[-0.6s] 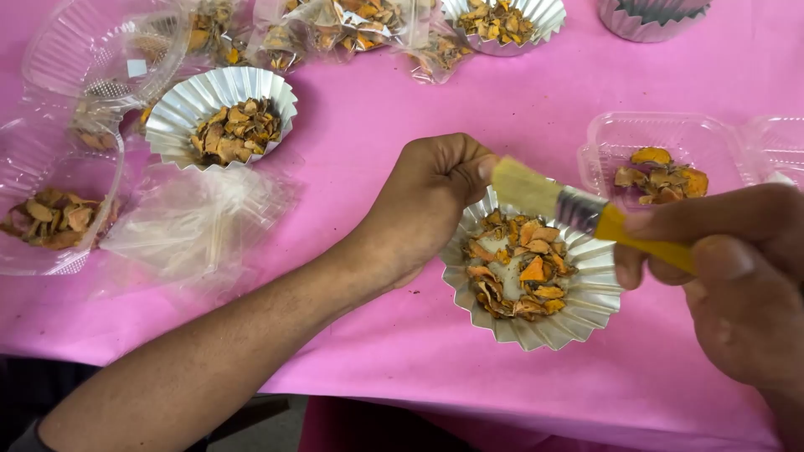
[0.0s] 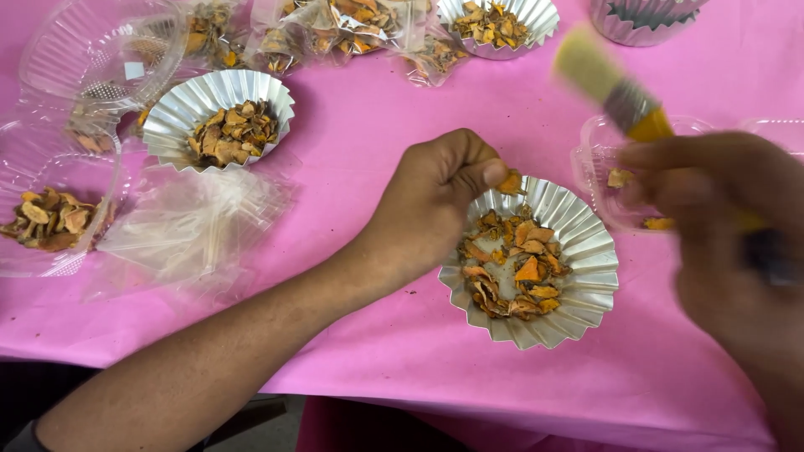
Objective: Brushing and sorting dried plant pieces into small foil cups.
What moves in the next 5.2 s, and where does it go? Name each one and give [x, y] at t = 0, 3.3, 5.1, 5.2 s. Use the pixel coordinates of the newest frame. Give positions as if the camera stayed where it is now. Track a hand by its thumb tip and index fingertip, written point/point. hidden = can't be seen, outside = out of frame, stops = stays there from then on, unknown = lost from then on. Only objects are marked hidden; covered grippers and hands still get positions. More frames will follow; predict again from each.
yellow-handled paintbrush: [660, 141] [625, 227] hidden [627, 129]
small orange-brown dried slice: [509, 183] hidden [548, 177] [559, 192]
left hand: [499, 166]/[501, 184] [513, 165]/[493, 193] [533, 177]/[552, 186] [545, 199]/[562, 202]
right hand: [683, 169]/[635, 158] [666, 253]/[649, 209] unknown

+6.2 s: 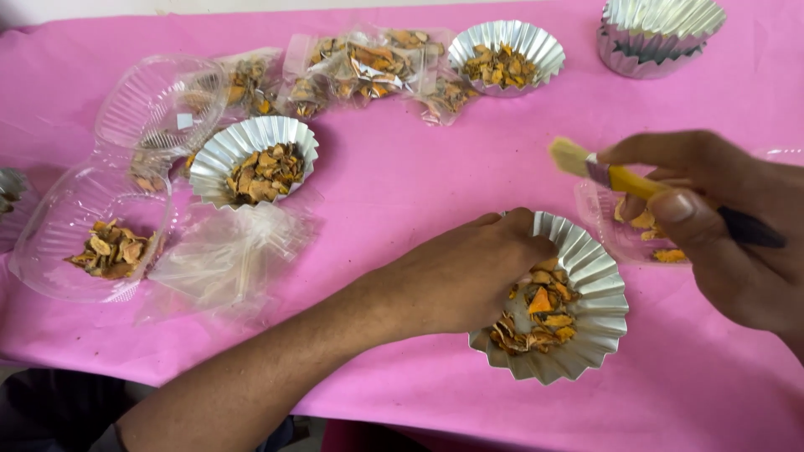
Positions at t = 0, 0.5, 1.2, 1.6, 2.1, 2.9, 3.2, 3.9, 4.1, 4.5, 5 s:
yellow-handled paintbrush: [647, 190] [638, 221] [665, 224] [647, 228] [617, 268] [600, 253] [599, 259] [580, 207] [595, 209] [622, 217] [619, 258]
triangular orange dried slice: [539, 301] [529, 265] [513, 209] [496, 195] [493, 189] [491, 185] [490, 183] [537, 233] [540, 224] [510, 214] [497, 191]
left hand: [487, 281]/[533, 285] [519, 261]/[527, 274] [506, 212]/[510, 211] [489, 200]/[493, 199] [486, 194]/[492, 192] [488, 197]/[491, 195] [484, 191]/[489, 187] [523, 230]/[532, 230] [506, 207]/[526, 214] [496, 197]/[499, 217] [491, 182]/[494, 206]
right hand: [666, 188]/[609, 151] [658, 202]/[610, 203] [764, 229]/[684, 217] [760, 252]/[672, 248] [695, 256]/[621, 255] [709, 262]/[643, 246] [692, 237]/[615, 241] [560, 245]/[552, 230] [569, 248]/[562, 232] [628, 246]/[600, 205] [638, 264]/[596, 239]

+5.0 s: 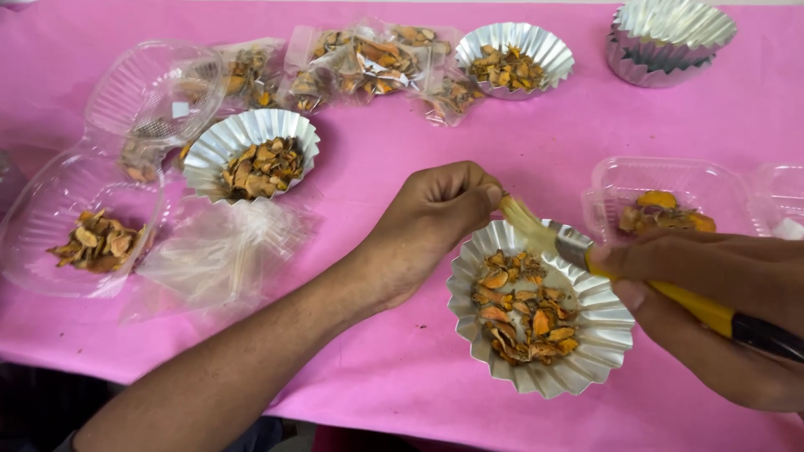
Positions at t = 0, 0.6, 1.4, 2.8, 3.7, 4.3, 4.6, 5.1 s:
yellow-handled paintbrush: [628, 276] [635, 203] [737, 151] [600, 228] [651, 271] [661, 260] [670, 246] [600, 214]
triangular orange dried slice: [506, 202] [560, 246] hidden hidden hidden hidden hidden hidden
curled brown dried slice: hidden hidden hidden [550, 242] [512, 198] [509, 196] [507, 197] [538, 227]
left hand: [500, 192]/[502, 217] [536, 231]/[540, 250] [470, 288]/[484, 293] [538, 239]/[562, 250] [507, 203]/[527, 197] [505, 198]/[523, 199] [504, 202]/[524, 194] [538, 235]/[529, 241]
right hand: [648, 283]/[605, 256] [597, 234]/[571, 216] [664, 194]/[669, 184] [562, 264]/[558, 223] [700, 244]/[629, 241] [719, 241]/[639, 231] [730, 229]/[650, 230] [566, 252]/[559, 221]

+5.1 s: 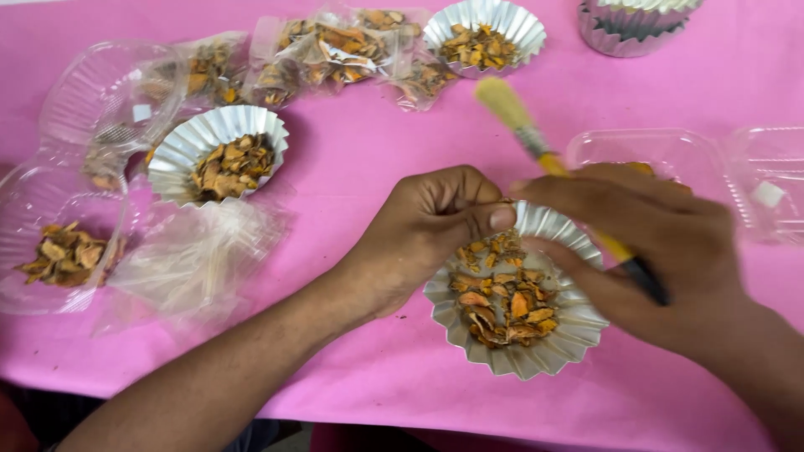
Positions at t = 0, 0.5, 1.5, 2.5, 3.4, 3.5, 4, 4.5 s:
yellow-handled paintbrush: [568, 186] [563, 196] [624, 237] [709, 120] [574, 209] [573, 210] [573, 212] [590, 209]
curled brown dried slice: [507, 203] [515, 219] [483, 176] hidden hidden hidden hidden hidden
left hand: [508, 212]/[501, 219] [504, 213]/[516, 221] [476, 177]/[485, 194] [522, 302]/[506, 298] [485, 259]/[491, 259] [483, 256]/[502, 244] [526, 294]/[502, 313] [521, 227]/[510, 253]
right hand: [536, 228]/[526, 195] [519, 245]/[524, 198] [656, 240]/[605, 222] [651, 151]/[657, 132] [552, 266]/[528, 230] [551, 263]/[528, 233] [554, 251]/[530, 232] [572, 227]/[554, 203]

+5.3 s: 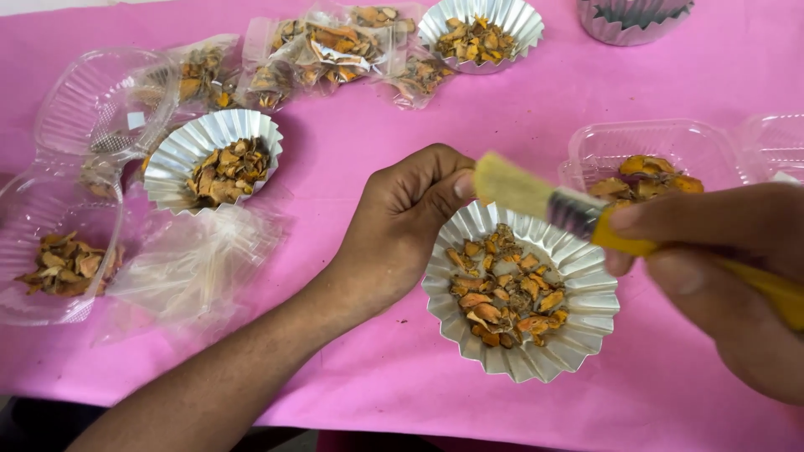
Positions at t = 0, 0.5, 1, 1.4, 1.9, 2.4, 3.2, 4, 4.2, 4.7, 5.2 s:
yellow-handled paintbrush: [628, 231] [658, 162] [563, 204] [590, 213] [690, 171] [622, 242] [588, 199] [736, 99] [734, 94] [560, 196] [571, 200]
small bright orange dried slice: [502, 217] [487, 197] [509, 230] [547, 234] [497, 181] [474, 168] [534, 234] hidden hidden hidden hidden
left hand: [472, 175]/[474, 199] [472, 178]/[476, 204] [495, 210]/[508, 225] [520, 244]/[537, 248] [485, 197]/[492, 220] [469, 183]/[460, 215] [519, 252]/[523, 267] [452, 317]/[473, 337] [497, 292]/[487, 307] [518, 228]/[516, 239] [508, 231]/[546, 230]
right hand: [687, 241]/[640, 209] [656, 199]/[622, 178] [526, 253]/[527, 221] [557, 237]/[557, 236] [709, 195]/[701, 197] [682, 242]/[631, 213] [541, 242]/[543, 219] [681, 118]/[672, 109] [680, 123]/[677, 117] [505, 253]/[521, 213] [516, 249]/[527, 213]

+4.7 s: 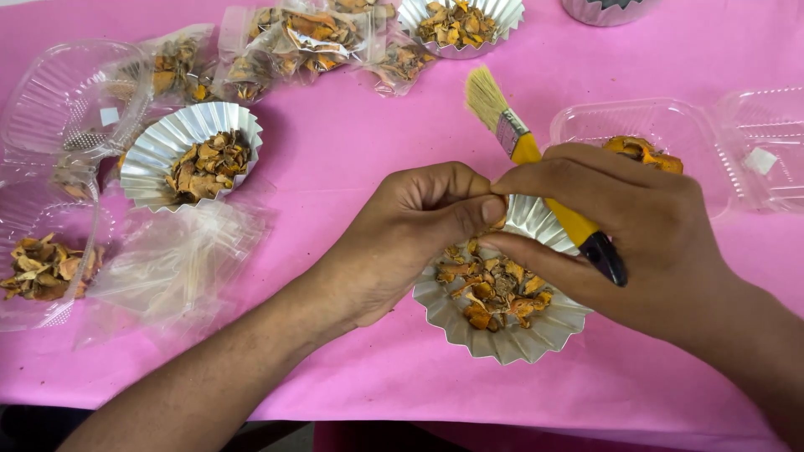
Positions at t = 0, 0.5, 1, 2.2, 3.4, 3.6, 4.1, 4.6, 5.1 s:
yellow-handled paintbrush: [540, 176] [551, 179] [617, 143] [621, 208] [587, 246] [620, 132] [532, 178] [536, 174] [619, 145]
orange-tan dried slice: [499, 216] [509, 208] [491, 209] [457, 161] [449, 163] [476, 179] [493, 203] [497, 212] [452, 162]
left hand: [500, 210]/[499, 222] [489, 212]/[528, 211] [479, 215]/[485, 237] [453, 170]/[468, 178] [444, 169]/[454, 188] [478, 197]/[485, 202] [481, 202]/[497, 208] [478, 206]/[525, 203] [440, 165]/[468, 174]
right hand: [488, 236]/[502, 194] [498, 230]/[507, 194] [652, 163]/[605, 138] [665, 237]/[616, 190] [666, 208]/[614, 196] [616, 162]/[569, 166] [493, 226]/[495, 184] [495, 236]/[497, 181] [641, 172]/[613, 108]

